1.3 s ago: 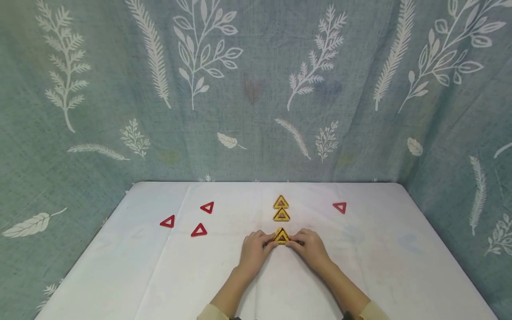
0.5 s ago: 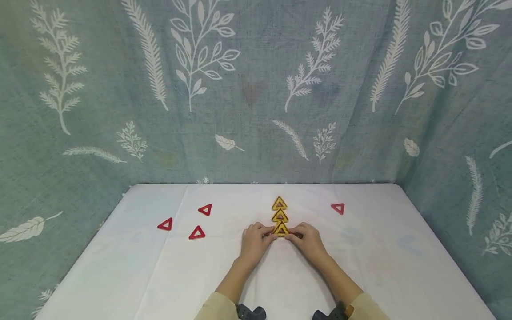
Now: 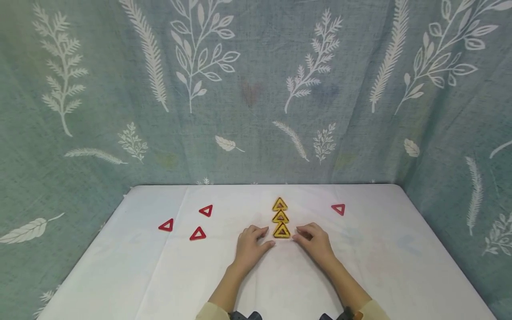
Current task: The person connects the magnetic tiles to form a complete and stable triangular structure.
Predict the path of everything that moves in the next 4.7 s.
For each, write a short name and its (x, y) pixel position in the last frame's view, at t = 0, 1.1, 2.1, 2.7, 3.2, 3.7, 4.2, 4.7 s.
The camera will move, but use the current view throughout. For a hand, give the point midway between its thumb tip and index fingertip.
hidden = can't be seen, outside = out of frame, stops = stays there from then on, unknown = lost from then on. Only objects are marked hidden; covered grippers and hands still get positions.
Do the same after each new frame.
red and yellow triangular magnetic tile: (198, 235) (198, 235) (200, 235) (205, 240) (208, 241) (222, 246) (232, 252) (244, 259)
red and yellow triangular magnetic tile: (339, 209) (339, 209) (339, 209) (335, 216) (332, 225) (329, 234) (324, 244) (317, 255)
left hand: (262, 234) (202, 246) (189, 234) (194, 238) (197, 240) (212, 245) (223, 251) (235, 259)
right hand: (285, 232) (327, 222) (332, 208) (327, 213) (324, 222) (321, 232) (316, 243) (308, 254)

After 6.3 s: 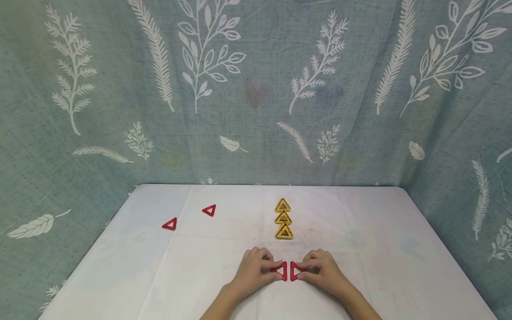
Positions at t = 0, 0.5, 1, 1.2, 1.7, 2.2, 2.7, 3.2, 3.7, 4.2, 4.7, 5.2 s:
red and yellow triangular magnetic tile: (210, 211) (210, 211) (210, 211) (210, 211) (210, 211) (210, 211) (210, 211) (211, 211) (215, 214) (222, 222) (229, 229) (240, 237)
left hand: (273, 269) (273, 269) (271, 266) (263, 261) (230, 242) (205, 224) (199, 213) (200, 211) (203, 215) (210, 222) (218, 229) (228, 237)

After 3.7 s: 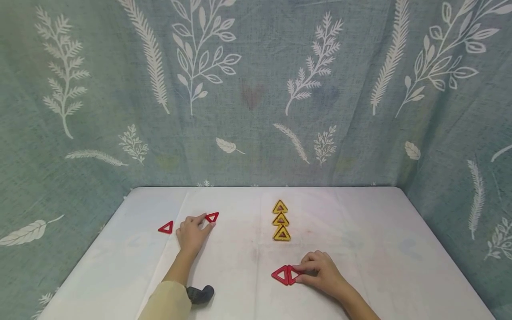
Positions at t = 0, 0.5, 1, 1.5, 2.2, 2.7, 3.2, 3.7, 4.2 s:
red and yellow triangular magnetic tile: (212, 217) (218, 224) (226, 232) (237, 240) (254, 251) (267, 258) (271, 261) stops
left hand: (200, 218) (207, 225) (215, 232) (225, 240) (244, 250) (256, 257) (259, 260) stops

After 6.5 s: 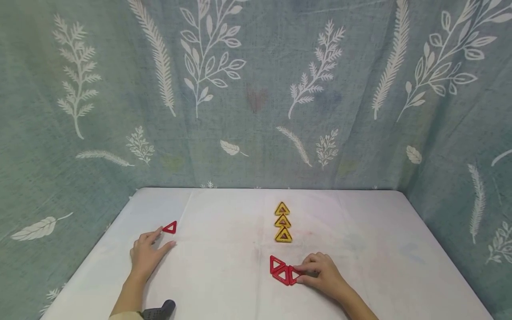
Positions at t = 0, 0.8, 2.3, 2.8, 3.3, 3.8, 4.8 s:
red and yellow triangular magnetic tile: (170, 228) (173, 227) (189, 243) (199, 250) (210, 254) (231, 262) (252, 271)
left hand: (159, 234) (162, 229) (176, 242) (187, 249) (198, 254) (219, 264) (242, 273)

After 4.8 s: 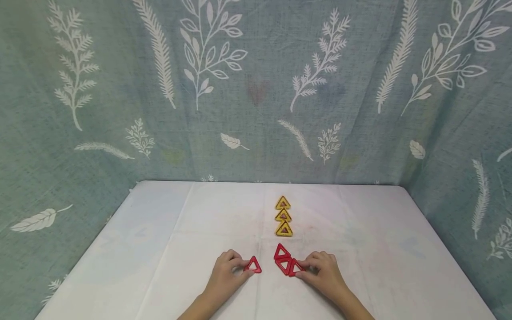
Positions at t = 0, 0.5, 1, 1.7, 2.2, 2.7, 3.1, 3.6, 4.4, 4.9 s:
red and yellow triangular magnetic tile: (282, 252) (282, 252) (282, 252) (281, 253) (278, 257) (278, 259) (278, 261) (278, 262) (279, 263) (283, 263)
red and yellow triangular magnetic tile: (253, 266) (264, 269) (270, 271) (277, 273) (279, 281) (280, 282) stops
left hand: (243, 266) (254, 272) (260, 274) (263, 267) (264, 256) (265, 258) (264, 260) (264, 260) (268, 262) (273, 263)

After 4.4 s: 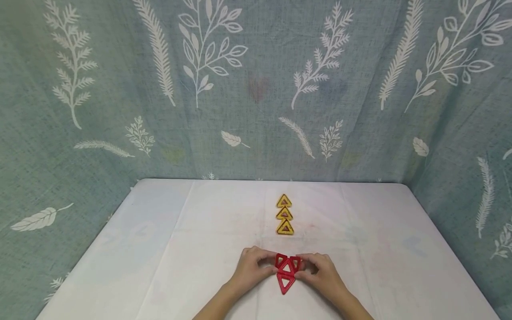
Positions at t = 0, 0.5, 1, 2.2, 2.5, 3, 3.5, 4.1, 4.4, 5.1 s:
red and yellow triangular magnetic tile: (295, 264) (292, 264) (292, 265) (290, 271) (290, 271) (290, 271) (288, 270) (287, 268) (286, 264) (285, 257)
red and yellow triangular magnetic tile: (285, 282) (284, 281) (281, 279) (274, 269) (274, 269) (276, 267) (282, 265) (282, 263) hidden hidden

